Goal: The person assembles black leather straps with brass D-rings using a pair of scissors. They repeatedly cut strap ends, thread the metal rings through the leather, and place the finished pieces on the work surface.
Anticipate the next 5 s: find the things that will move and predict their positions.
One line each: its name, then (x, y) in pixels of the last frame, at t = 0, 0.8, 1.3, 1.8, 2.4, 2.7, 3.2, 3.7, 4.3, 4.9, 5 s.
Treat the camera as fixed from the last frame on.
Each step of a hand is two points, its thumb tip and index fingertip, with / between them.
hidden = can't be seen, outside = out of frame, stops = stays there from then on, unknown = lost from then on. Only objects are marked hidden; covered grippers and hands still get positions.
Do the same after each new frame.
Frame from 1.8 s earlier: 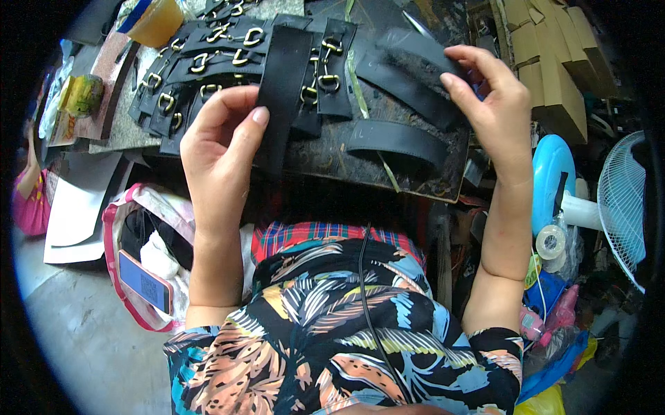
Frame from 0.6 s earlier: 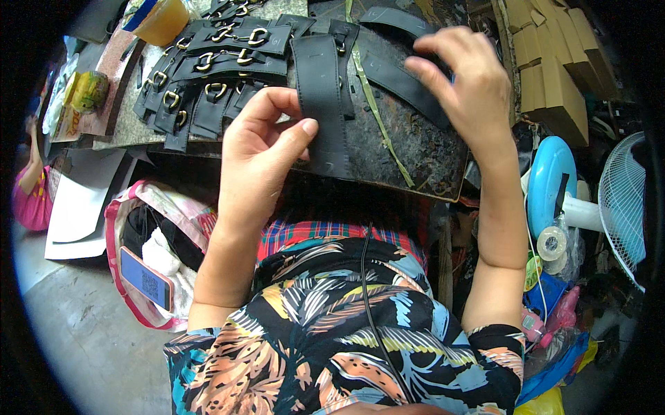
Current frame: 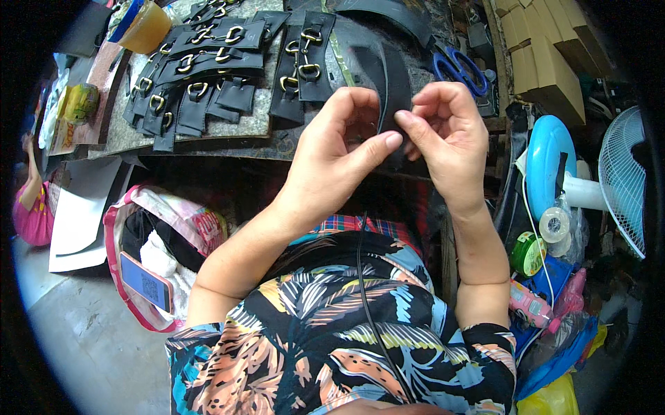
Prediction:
black leather strap: (395, 95) (386, 102) (380, 104) (375, 101) (391, 103) stops
black leather strap: (372, 71) (381, 121) (379, 121) (375, 119) (380, 117) stops
blue-handled scissors: (445, 57) (445, 57) (445, 57) (445, 57) (445, 57) (445, 57) (445, 57) (426, 30) (436, 35) stops
brass D-ring link with leather tabs: hidden hidden hidden outside (387, 13) (406, 50) (406, 50) (406, 50) (454, 66) (410, 124) (401, 118)
brass D-ring link with leather tabs: hidden hidden hidden (231, 2) (348, 2) (374, 26) (344, 67) stops
left hand: (393, 133)/(384, 106) (329, 129)/(346, 105) (356, 138)/(359, 110) (355, 137)/(358, 111) (349, 133)/(356, 109) (348, 132)/(350, 107) (344, 132)/(350, 107) (342, 133)/(354, 107) (343, 132)/(351, 113) (397, 120)/(402, 101) (393, 112)/(399, 99)
right hand: (394, 120)/(411, 102) (413, 135)/(425, 105) (373, 38)/(368, 29) outside outside (390, 21)/(387, 15) (427, 55)/(413, 28) (435, 53)/(430, 33) (491, 59)/(472, 53) (414, 129)/(414, 129) (408, 124)/(410, 118)

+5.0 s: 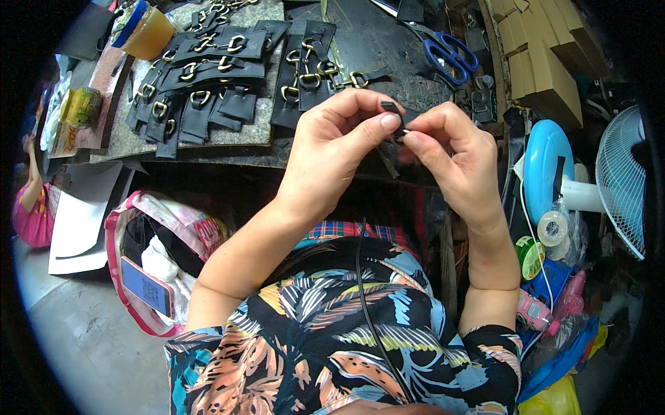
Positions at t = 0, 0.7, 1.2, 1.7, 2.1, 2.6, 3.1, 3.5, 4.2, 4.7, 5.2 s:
brass D-ring link with leather tabs: (399, 127) (382, 143) (367, 151) (372, 135) (373, 140) (375, 137) (375, 131) (375, 130) (397, 121) (403, 126) (398, 123)
left hand: (392, 121)/(397, 108) (385, 143)/(385, 132) (375, 155)/(380, 120) (339, 139)/(343, 115) (331, 148)/(335, 129) (327, 145)/(328, 136) (323, 130)/(326, 121) (325, 128)/(322, 126) (392, 123)/(399, 112) (401, 118)/(395, 124) (393, 115)/(390, 120)
right hand: (406, 132)/(408, 127) (406, 134)/(398, 132) (404, 133)/(399, 133) (430, 123)/(436, 122) (422, 134)/(424, 118) (428, 136)/(428, 129) (426, 127)/(425, 120) (427, 128)/(424, 120) (433, 112)/(417, 111) (411, 118)/(403, 125) (407, 116)/(408, 116)

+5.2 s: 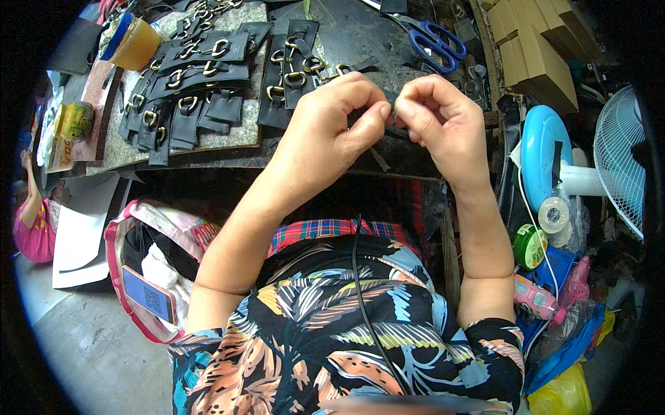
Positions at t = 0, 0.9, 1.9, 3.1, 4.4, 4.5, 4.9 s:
blue-handled scissors: (416, 29) (412, 29) (434, 154) (496, 96) (433, 71) (430, 70) (420, 71)
brass D-ring link with leather tabs: (384, 114) (350, 97) (353, 97) (388, 149) (365, 140) stops
left hand: (379, 108)/(377, 113) (359, 96)/(367, 103) (368, 94)/(363, 95) (375, 162)/(368, 136) (371, 150)/(367, 123) (364, 153)/(368, 138) (347, 140)/(367, 139)
right hand: (394, 107)/(395, 108) (436, 56)/(438, 40) (429, 195)/(453, 165) (445, 158)/(455, 123) (393, 129)/(404, 94) (391, 133)/(400, 99) (383, 137)/(390, 101)

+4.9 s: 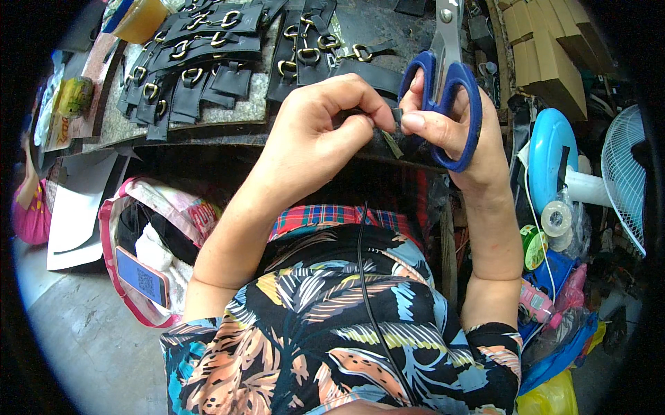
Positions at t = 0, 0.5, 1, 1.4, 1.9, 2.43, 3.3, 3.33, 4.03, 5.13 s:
blue-handled scissors: (446, 58) (440, 60) (441, 64) (435, 59) (422, 129) (416, 152) (420, 34) stops
brass D-ring link with leather tabs: (380, 120) (380, 127) (366, 128) (368, 123) (326, 68) (324, 69) (320, 102) (317, 100) (423, 114) (381, 126)
left hand: (362, 123)/(382, 123) (354, 132)/(371, 134) (377, 132)/(368, 129) (370, 124)/(368, 121) (335, 65)/(338, 68) (336, 68)/(335, 68) (325, 79)/(314, 41) (322, 79)/(312, 42) (363, 116)/(357, 104) (336, 106)/(323, 102)
right hand: (401, 122)/(409, 86) (405, 124)/(397, 88) (396, 127)/(398, 87) (388, 122)/(395, 85) (407, 180)/(439, 143) (402, 196)/(428, 169) (437, 54)/(450, 42) (436, 51)/(449, 38) (447, 113)/(443, 110) (447, 55)/(452, 44)

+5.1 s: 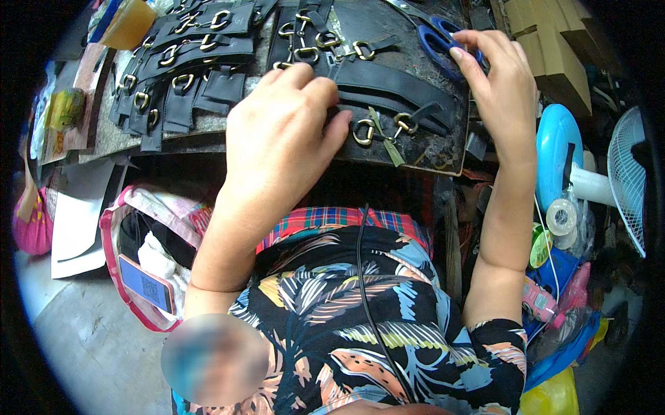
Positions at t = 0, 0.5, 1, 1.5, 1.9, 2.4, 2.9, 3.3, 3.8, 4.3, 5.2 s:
blue-handled scissors: (426, 25) (449, 51) (460, 69) (429, 47) (420, 32) (420, 32) (420, 32) (420, 32) (423, 45) (456, 52) (479, 132)
brass D-ring link with leather tabs: (346, 47) (349, 47) (360, 32) (374, 16) (391, 66) (383, 71) (372, 80) (378, 81) (352, 48) (338, 48) (352, 52)
left hand: (337, 108)/(322, 104) (347, 85)/(342, 62) (374, 50)/(374, 31) (410, 7)/outside (403, 80)/(400, 67) (380, 80)/(399, 84) (405, 82)/(391, 77) (392, 85)/(390, 85) (382, 52)/(380, 36) (372, 32)/(369, 16) (382, 21)/(382, 18)
right hand: (453, 51)/(457, 39) (480, 94)/(475, 72) (479, 114)/(479, 94) (452, 47)/(453, 41) (434, 51)/(423, 62) (449, 60)/(423, 64) (431, 72)/(416, 73) (416, 72)/(403, 70) (457, 56)/(466, 43) (468, 92)/(469, 66) (470, 183)/(481, 152)

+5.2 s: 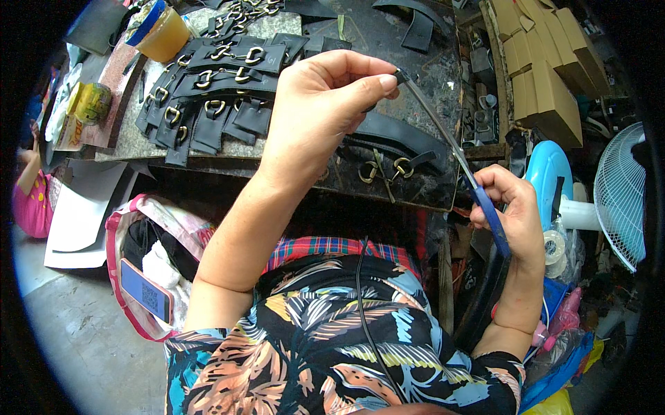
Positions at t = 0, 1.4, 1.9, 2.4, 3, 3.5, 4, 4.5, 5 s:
blue-handled scissors: (468, 172) (440, 64) (448, 65) (474, 56) (487, 55) (474, 64) (475, 70) (484, 108) (453, 127)
brass D-ring link with leather tabs: (366, 102) (391, 66) (386, 90) (391, 95) (393, 90) (387, 105) (383, 115) (383, 147) (358, 121)
left hand: (392, 77)/(392, 73) (365, 12)/(351, 14) (389, 72)/(396, 47) (400, 108)/(406, 83) (414, 98)/(411, 89) (405, 114)/(406, 117) (414, 127)/(401, 129) (413, 158)/(398, 159) (383, 116)/(383, 121)
right hand: (459, 216)/(470, 190) (395, 112)/(413, 77) (415, 109)/(429, 78) (432, 96)/(444, 68) (444, 94)/(454, 67) (437, 109)/(438, 75) (433, 120)/(437, 85) (423, 156)/(441, 120) (430, 185)/(440, 153)

